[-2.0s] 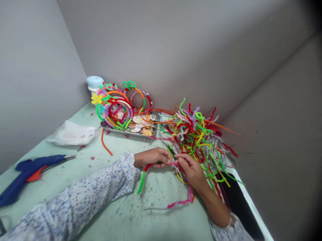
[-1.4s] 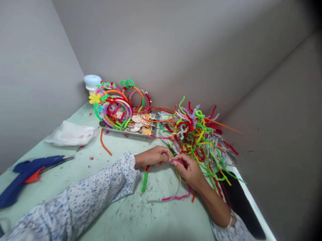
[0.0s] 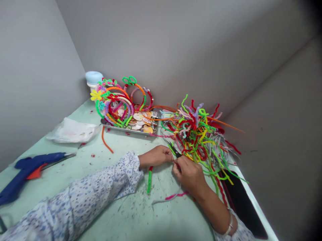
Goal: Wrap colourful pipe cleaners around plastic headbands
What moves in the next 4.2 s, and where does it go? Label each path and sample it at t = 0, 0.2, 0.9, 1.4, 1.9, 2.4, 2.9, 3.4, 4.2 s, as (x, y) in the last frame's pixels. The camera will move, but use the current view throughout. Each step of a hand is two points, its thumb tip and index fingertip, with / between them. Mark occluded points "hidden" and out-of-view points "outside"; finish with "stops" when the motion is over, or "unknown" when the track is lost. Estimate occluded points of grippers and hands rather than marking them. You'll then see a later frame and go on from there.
long pink pipe cleaner: (184, 194) (183, 194) (192, 201) (200, 194) (198, 194) (196, 197) (190, 199) (185, 197) (186, 194)
right hand: (178, 163)/(178, 168) (177, 162)/(177, 168) (181, 159)/(177, 163) (179, 159)/(177, 162) (176, 161)/(176, 163) (175, 164)/(176, 164) (174, 164)/(176, 165) (177, 163)/(174, 162) (176, 163)/(174, 159)

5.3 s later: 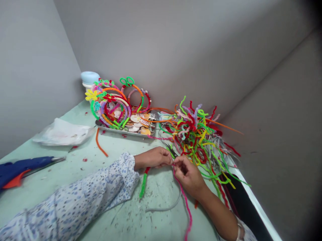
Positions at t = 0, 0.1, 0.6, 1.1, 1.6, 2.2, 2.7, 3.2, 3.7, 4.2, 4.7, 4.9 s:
grey headband partly wrapped in green and red: (171, 165) (172, 165) (173, 163) (175, 164) (176, 164) (175, 163) (175, 163) (175, 156) (176, 157) stops
long pink pipe cleaner: (186, 200) (186, 200) (189, 194) (190, 192) (192, 192) (192, 193) (194, 194) (200, 190) (192, 194) stops
left hand: (173, 163)/(171, 165) (173, 163)/(172, 165) (176, 162)/(172, 163) (176, 164)/(174, 164) (175, 165)/(173, 165) (174, 165)/(173, 163) (176, 165)/(174, 164) (175, 156)/(172, 160) (175, 157)/(173, 161) stops
right hand: (176, 168)/(174, 163) (176, 168)/(174, 164) (178, 164)/(177, 160) (179, 163)/(178, 159) (179, 163)/(178, 159) (179, 164)/(178, 160) (179, 164)/(179, 159) (181, 158)/(179, 157) (178, 161)/(178, 161) stops

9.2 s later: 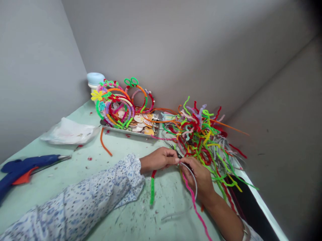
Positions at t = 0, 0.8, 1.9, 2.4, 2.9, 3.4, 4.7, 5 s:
long pink pipe cleaner: (193, 199) (187, 200) (173, 196) (192, 201) (192, 201) (194, 201) stops
left hand: (181, 161)/(176, 164) (180, 158)/(175, 163) (180, 153)/(174, 160) (181, 157)/(175, 163) (181, 160)/(174, 164) (181, 159)/(174, 162) (178, 162)/(177, 166) (180, 161)/(177, 167)

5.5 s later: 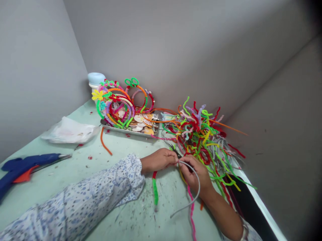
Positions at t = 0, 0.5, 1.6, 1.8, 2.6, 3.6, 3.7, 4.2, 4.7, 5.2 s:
grey headband partly wrapped in green and red: (179, 161) (179, 162) (178, 164) (178, 163) (177, 154) (178, 155) (177, 155) (178, 155) (176, 152) (179, 154)
long pink pipe cleaner: (193, 200) (190, 201) (186, 202) (192, 206) (201, 203) (206, 210) (206, 210) (204, 205) (196, 185) (209, 180)
left hand: (177, 161)/(175, 165) (178, 161)/(176, 166) (177, 165)/(175, 169) (178, 163)/(177, 166) (178, 155)/(177, 157) (179, 156)/(178, 157) (180, 156)/(179, 157) (178, 155)/(178, 156) (177, 154)/(177, 153) (181, 157)/(179, 156)
right hand: (182, 164)/(179, 163) (183, 165)/(179, 163) (184, 166)/(178, 163) (182, 164)/(178, 162) (185, 160)/(183, 158) (185, 159)/(182, 159) (185, 159)/(182, 159) (183, 160)/(182, 157) (190, 156)/(185, 156) (190, 157)/(184, 163)

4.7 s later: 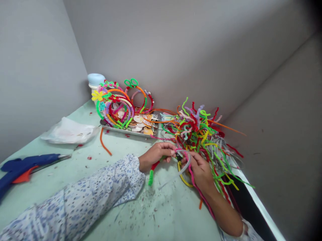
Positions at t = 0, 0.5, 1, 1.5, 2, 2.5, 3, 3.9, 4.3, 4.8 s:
grey headband partly wrapped in green and red: (176, 151) (178, 154) (179, 160) (179, 159) (178, 160) (178, 160) (177, 161) (177, 160) (178, 162) (179, 163)
long pink pipe cleaner: (195, 184) (208, 179) (204, 151) (207, 152) (207, 153) (216, 158) (228, 181) (230, 177) (233, 179) (234, 176)
left hand: (176, 154)/(176, 152) (180, 157)/(178, 156) (181, 162)/(180, 161) (180, 160)/(179, 161) (179, 160)/(178, 157) (177, 160)/(179, 164) (176, 160)/(177, 164) (178, 156)/(175, 163) (180, 158)/(176, 163) (181, 160)/(176, 164)
right hand: (189, 155)/(184, 156) (189, 157)/(184, 163) (188, 157)/(183, 158) (182, 160)/(181, 158) (180, 161)/(179, 160) (181, 162)/(179, 163) (182, 164)/(178, 164) (182, 165)/(180, 163) (184, 166)/(181, 164) (182, 165)/(182, 164)

